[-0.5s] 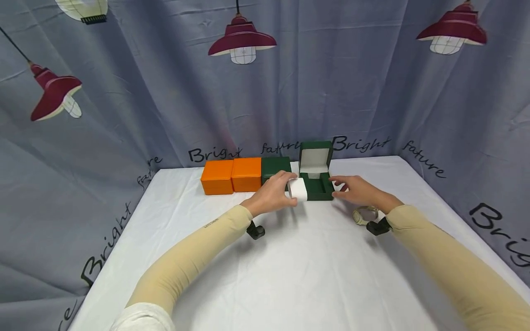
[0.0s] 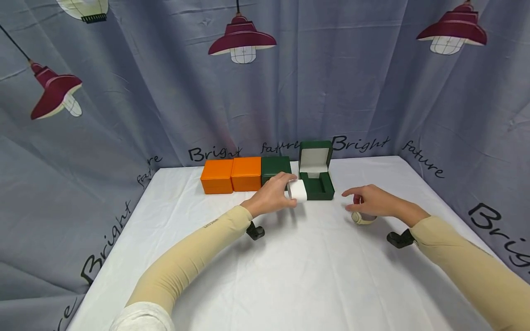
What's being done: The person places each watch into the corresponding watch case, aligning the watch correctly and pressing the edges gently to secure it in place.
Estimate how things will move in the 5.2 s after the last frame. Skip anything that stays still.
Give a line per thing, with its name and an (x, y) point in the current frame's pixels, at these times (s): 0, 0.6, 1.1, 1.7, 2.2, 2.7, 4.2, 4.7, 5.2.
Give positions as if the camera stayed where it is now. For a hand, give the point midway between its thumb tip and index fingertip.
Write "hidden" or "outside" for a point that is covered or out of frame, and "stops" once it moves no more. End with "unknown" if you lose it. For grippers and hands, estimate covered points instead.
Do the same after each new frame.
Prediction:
white watch cushion: (297, 190) (300, 193) (302, 193) (306, 193) (311, 194) (314, 195) (314, 195) (312, 194) (311, 192)
gold watch with cream strap: (360, 217) (357, 216) (357, 215) (348, 208) (332, 192) (323, 186) (319, 185) (317, 184) (315, 182)
left hand: (303, 190) (305, 192) (306, 193) (311, 193) (316, 195) (319, 195) (318, 194) stops
right hand: (351, 204) (358, 219) (359, 218) (350, 207) (336, 192) (328, 183) stops

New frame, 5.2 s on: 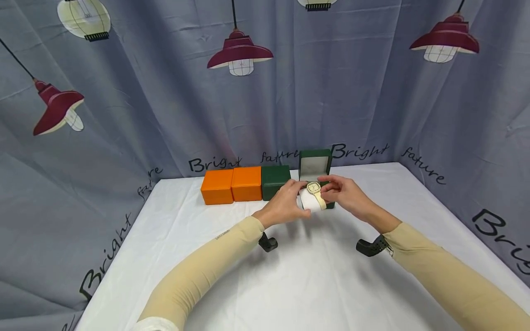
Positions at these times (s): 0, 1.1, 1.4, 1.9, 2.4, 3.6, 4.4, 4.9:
white watch cushion: (311, 200) (304, 191) (304, 191) (301, 192) (305, 196) stops
gold watch with cream strap: (315, 189) (305, 183) (304, 182) (304, 184) (308, 189) (306, 193) stops
left hand: (316, 198) (309, 191) (309, 190) (306, 190) (309, 193) stops
right hand: (326, 187) (321, 198) (320, 198) (316, 197) (318, 194) (313, 196) (309, 201) (312, 196)

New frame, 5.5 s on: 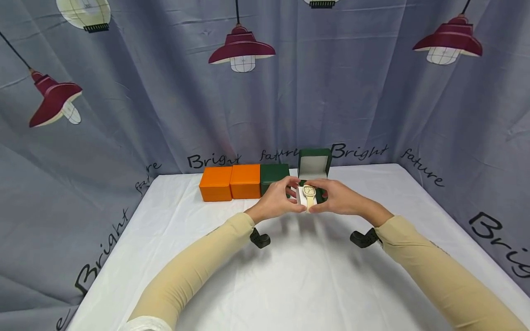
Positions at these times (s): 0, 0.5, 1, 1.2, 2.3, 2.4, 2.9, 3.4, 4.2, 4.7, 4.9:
white watch cushion: (307, 198) (308, 196) (308, 198) (309, 198) (314, 191) (315, 190) (319, 188) (319, 186) (317, 189) stops
gold watch with cream strap: (309, 193) (310, 191) (310, 193) (311, 195) (316, 187) (318, 187) (321, 184) (320, 181) (318, 185) stops
left hand: (310, 194) (311, 194) (311, 194) (311, 195) (318, 190) (320, 190) (324, 188) (324, 185) (322, 189) stops
right hand: (312, 197) (312, 194) (311, 194) (312, 195) (320, 190) (321, 189) (326, 187) (325, 185) (323, 188) stops

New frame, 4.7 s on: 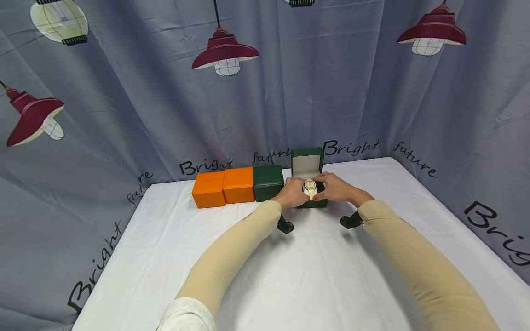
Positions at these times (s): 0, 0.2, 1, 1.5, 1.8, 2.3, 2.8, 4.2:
left hand: (316, 191) (316, 191) (303, 173) (300, 156) (301, 151) (301, 151) (302, 156) (306, 182)
right hand: (318, 189) (318, 189) (325, 178) (334, 161) (331, 149) (326, 149) (327, 153) (330, 178)

